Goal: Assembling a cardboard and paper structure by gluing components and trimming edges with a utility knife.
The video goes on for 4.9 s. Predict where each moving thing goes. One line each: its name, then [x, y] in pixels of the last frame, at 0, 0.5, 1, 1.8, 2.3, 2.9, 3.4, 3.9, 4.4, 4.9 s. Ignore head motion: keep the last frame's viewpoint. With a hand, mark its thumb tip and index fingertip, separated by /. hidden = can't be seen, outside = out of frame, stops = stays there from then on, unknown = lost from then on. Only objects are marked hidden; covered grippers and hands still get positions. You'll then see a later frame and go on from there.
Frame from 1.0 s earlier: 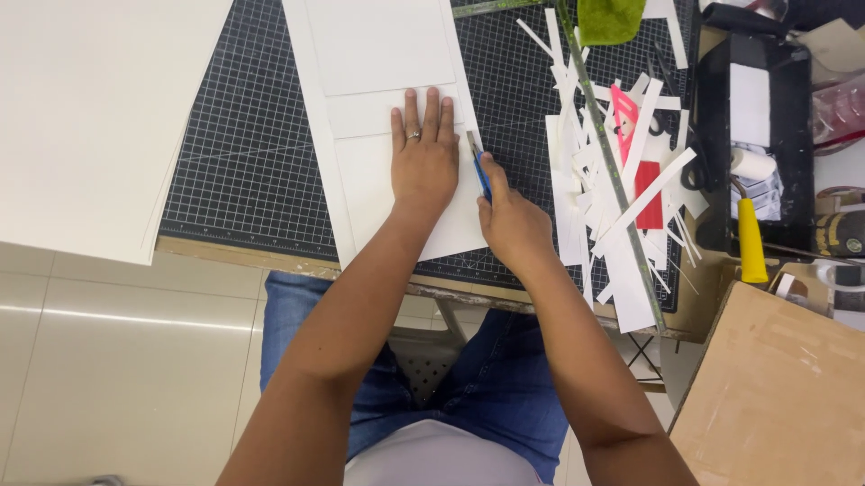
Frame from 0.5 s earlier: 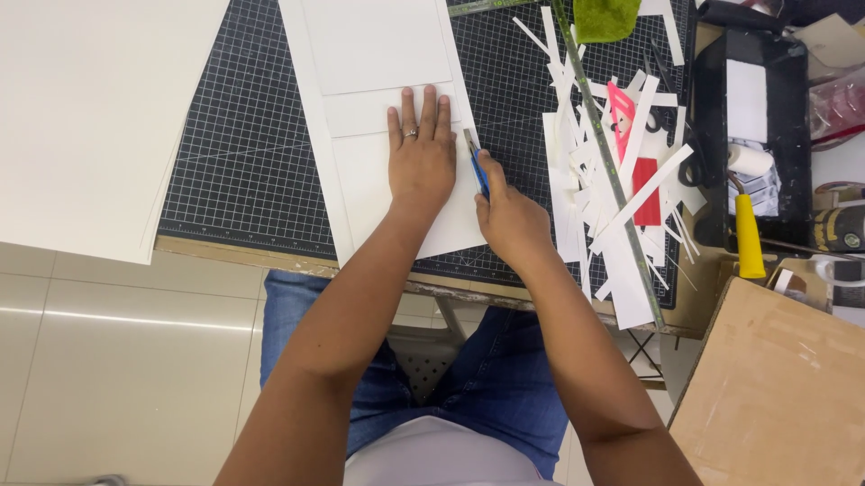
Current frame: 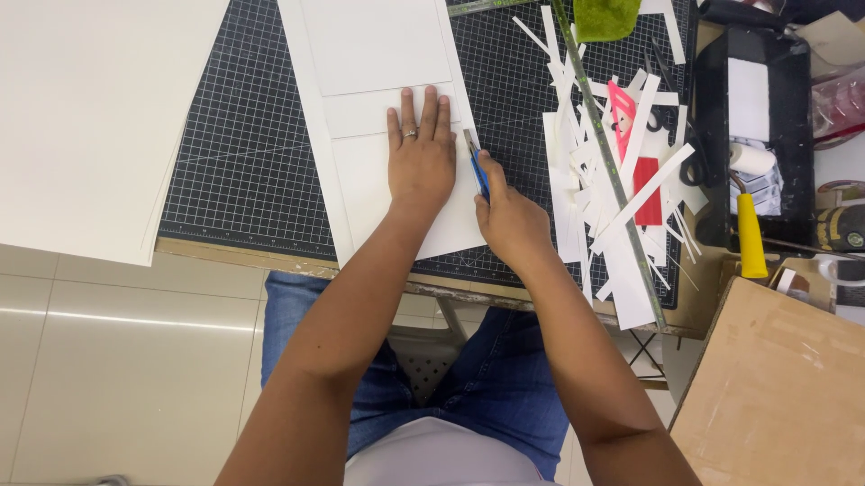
blue utility knife: [478, 169] [479, 169] [479, 169] [488, 170] [529, 185] stops
right hand: [479, 199]/[484, 154] [479, 199]/[484, 154] [479, 199]/[484, 154] [484, 195]/[492, 157] [523, 194]/[540, 155] stops

